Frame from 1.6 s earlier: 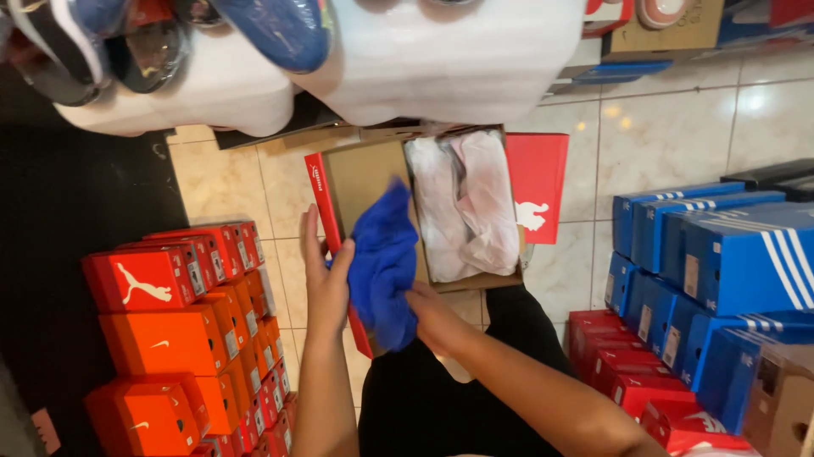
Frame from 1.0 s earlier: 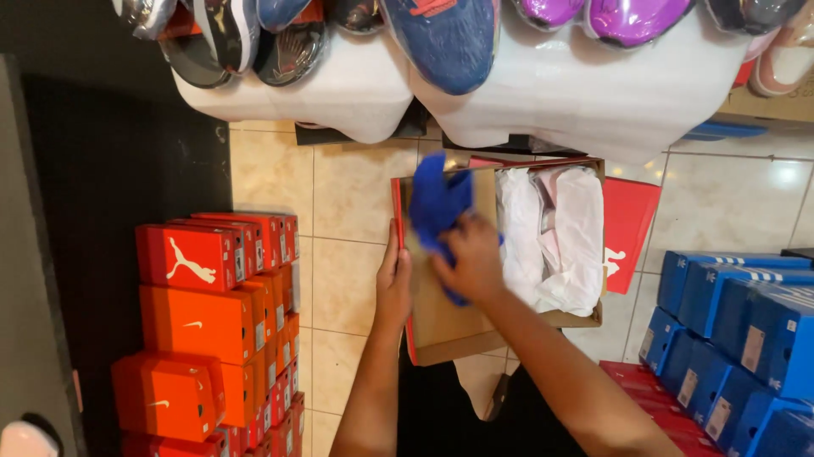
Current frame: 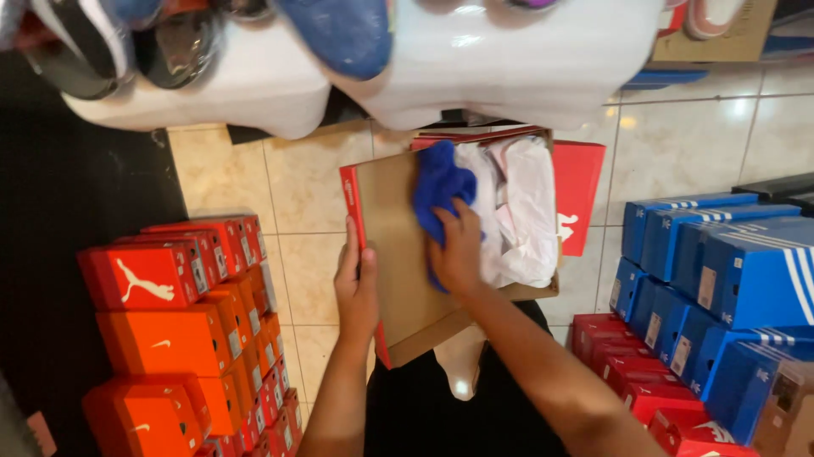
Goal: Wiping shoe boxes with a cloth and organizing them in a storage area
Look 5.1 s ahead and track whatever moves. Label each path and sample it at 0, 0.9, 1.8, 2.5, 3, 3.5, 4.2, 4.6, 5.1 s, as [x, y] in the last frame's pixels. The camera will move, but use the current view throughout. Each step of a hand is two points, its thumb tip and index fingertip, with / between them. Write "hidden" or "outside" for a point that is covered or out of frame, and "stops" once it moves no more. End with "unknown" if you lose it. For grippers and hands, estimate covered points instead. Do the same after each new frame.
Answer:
blue cloth: [443, 190] [550, 197] [276, 283] [134, 253] [129, 246] [217, 277] [515, 196] [470, 162] [466, 154]
red Puma shoe box: [448, 241] [485, 218] [222, 307] [124, 288] [123, 285] [135, 288] stops
left hand: [367, 248]/[349, 217] [493, 227]/[448, 203] [192, 356]/[190, 336] [124, 313]/[110, 327] [119, 311]/[112, 322] [162, 333]/[160, 315] [427, 201]/[406, 197] [420, 180]/[403, 176] [436, 183]/[402, 178]
right hand: [434, 245]/[434, 218] [539, 209]/[548, 178] [285, 322]/[282, 273] [139, 266]/[131, 248] [136, 256]/[127, 234] [226, 295]/[233, 266] [484, 244]/[497, 210] [450, 196]/[457, 161] [445, 138]/[469, 139]

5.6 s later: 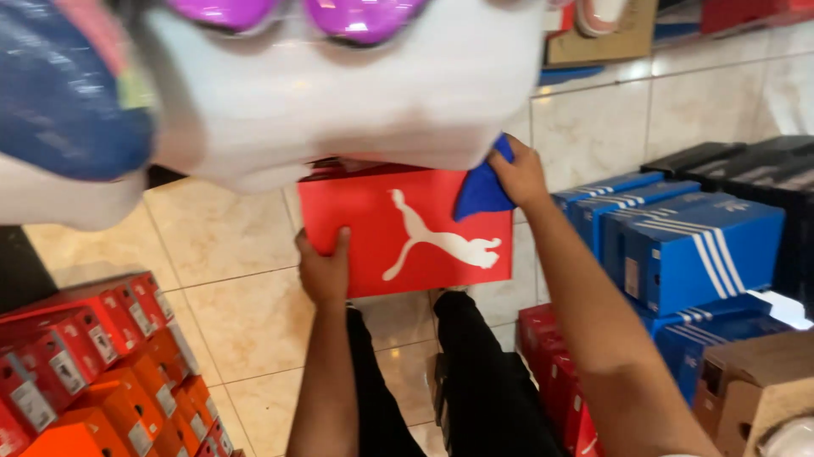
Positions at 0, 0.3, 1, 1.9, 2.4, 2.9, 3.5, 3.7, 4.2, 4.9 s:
blue cloth: [485, 185] [502, 261] [330, 333] [309, 214] [382, 281] [616, 259] [403, 378] [402, 368] [412, 373] [405, 309]
red Puma shoe box: [410, 231] [406, 234] [411, 232] [416, 229] [416, 229] [421, 232] [426, 301] [424, 300] [416, 308] [412, 302]
left hand: [345, 231]/[309, 234] [347, 230]/[312, 235] [319, 261]/[307, 252] [300, 193]/[309, 186] [375, 292]/[354, 276] [412, 242]/[391, 190] [333, 430]/[288, 449] [314, 416]/[315, 399] [311, 415]/[316, 398] [305, 413]/[313, 394]
right hand: [483, 156]/[495, 156] [514, 241]/[511, 237] [345, 317]/[330, 328] [378, 254]/[388, 202] [420, 300]/[421, 232] [587, 272]/[573, 235] [425, 386]/[389, 372] [412, 379]/[385, 365] [425, 390]/[401, 375] [418, 330]/[398, 305]

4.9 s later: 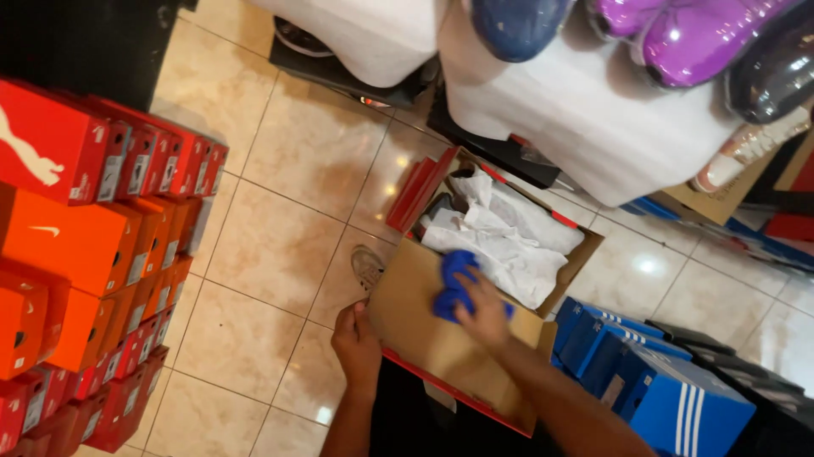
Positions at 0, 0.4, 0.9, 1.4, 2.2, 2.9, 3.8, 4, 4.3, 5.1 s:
blue cloth: [460, 287] [555, 328] [591, 328] [540, 373] [322, 207] [326, 142] [262, 132] [266, 139] [259, 169] [456, 219]
red Puma shoe box: [477, 282] [484, 283] [515, 235] [460, 274] [246, 132] [265, 93] [186, 83] [180, 86] [194, 99] [194, 99]
left hand: [359, 308]/[367, 300] [370, 308]/[374, 297] [475, 213]/[438, 182] [408, 270]/[372, 229] [181, 102]/[179, 96] [221, 72]/[213, 74] [205, 101]/[189, 86] [222, 110]/[216, 101] [240, 154]/[238, 147] [431, 181]/[415, 176]
right hand: [459, 309]/[458, 280] [571, 336]/[572, 308] [583, 292]/[586, 270] [517, 324]/[519, 306] [296, 177]/[308, 190] [313, 121]/[305, 140] [242, 116]/[242, 121] [246, 118]/[248, 128] [269, 138]/[267, 142] [435, 217]/[447, 194]

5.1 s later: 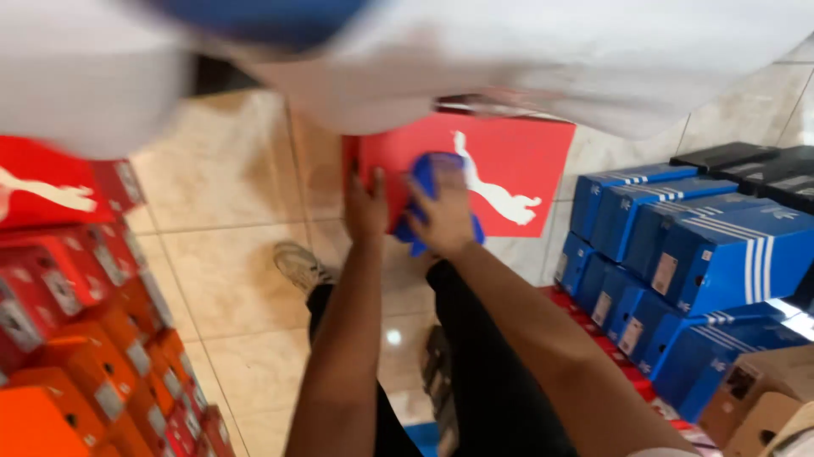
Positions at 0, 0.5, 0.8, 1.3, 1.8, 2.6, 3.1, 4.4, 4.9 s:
blue cloth: [435, 197] [445, 163] [401, 167] [474, 176] [539, 198] [389, 260] [327, 249] [327, 212] [493, 299]
red Puma shoe box: [464, 175] [464, 175] [464, 175] [457, 194] [456, 189] [462, 185] [462, 184] [468, 196] [477, 230]
left hand: [379, 160]/[357, 156] [389, 186]/[355, 186] [386, 189]/[352, 180] [383, 190]/[349, 188] [384, 193]/[351, 190] [381, 192]/[348, 187] [333, 239]/[312, 232] [320, 219]/[312, 197] [501, 335]/[516, 311]
right hand: [407, 204]/[409, 171] [429, 122]/[459, 133] [409, 129]/[429, 114] [441, 174]/[444, 136] [561, 149]/[568, 133] [387, 256]/[368, 260] [406, 224]/[435, 173] [519, 275]/[543, 238] [517, 355]/[519, 363]

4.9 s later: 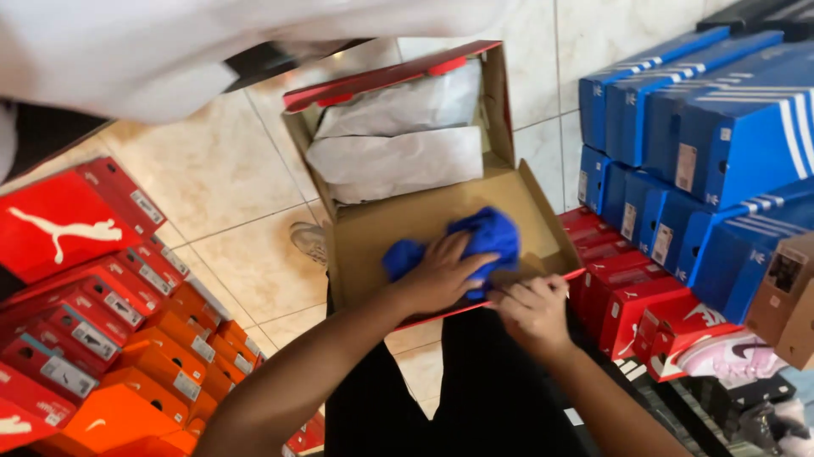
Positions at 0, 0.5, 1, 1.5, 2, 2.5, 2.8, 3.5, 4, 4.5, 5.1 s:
blue cloth: [464, 248] [493, 221] [349, 230] [289, 204] [203, 255] outside outside outside outside outside [71, 288]
red Puma shoe box: [426, 184] [431, 188] [420, 189] [408, 127] [414, 152] [266, 246] [213, 210] [100, 172] [41, 227] stops
left hand: [478, 281]/[491, 255] [467, 254]/[472, 230] [385, 207]/[373, 181] [296, 190]/[294, 181] [325, 208]/[309, 195] [184, 341]/[173, 324] [84, 368]/[77, 366] [143, 220]/[125, 245] [88, 243]/[49, 257] [92, 279]/[77, 277] [265, 266]/[224, 225]
right hand: [490, 299]/[495, 306] [493, 300]/[496, 299] [482, 284]/[482, 266] [459, 100]/[490, 52] [486, 145]/[492, 129] [354, 228]/[351, 192] [281, 202]/[276, 182] [146, 165]/[147, 145] [63, 208]/[69, 176] [60, 232]/[86, 206] [313, 199]/[315, 187]

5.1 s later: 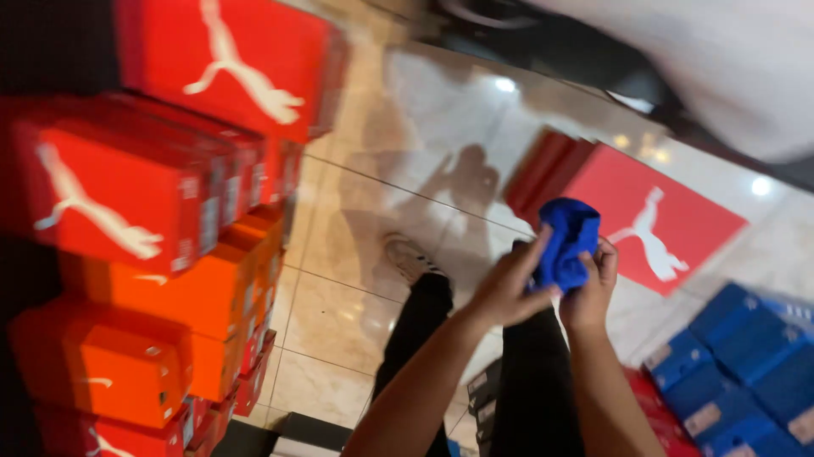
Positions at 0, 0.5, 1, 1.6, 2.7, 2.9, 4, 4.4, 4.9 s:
blue cloth: [566, 244] [678, 222] [739, 240] outside outside outside outside [680, 204] [679, 215]
plastic-wrapped blue and pink sneaker: hidden hidden [692, 212] [770, 178] outside hidden hidden hidden hidden
left hand: [553, 295]/[546, 231] [566, 196]/[549, 177] [638, 217]/[599, 185] [792, 233]/[772, 195] outside unknown
right hand: [584, 252]/[593, 243] [582, 223]/[611, 195] [706, 218]/[662, 223] [742, 215]/[756, 191] outside outside outside [647, 223]/[698, 196] [645, 221]/[678, 211]

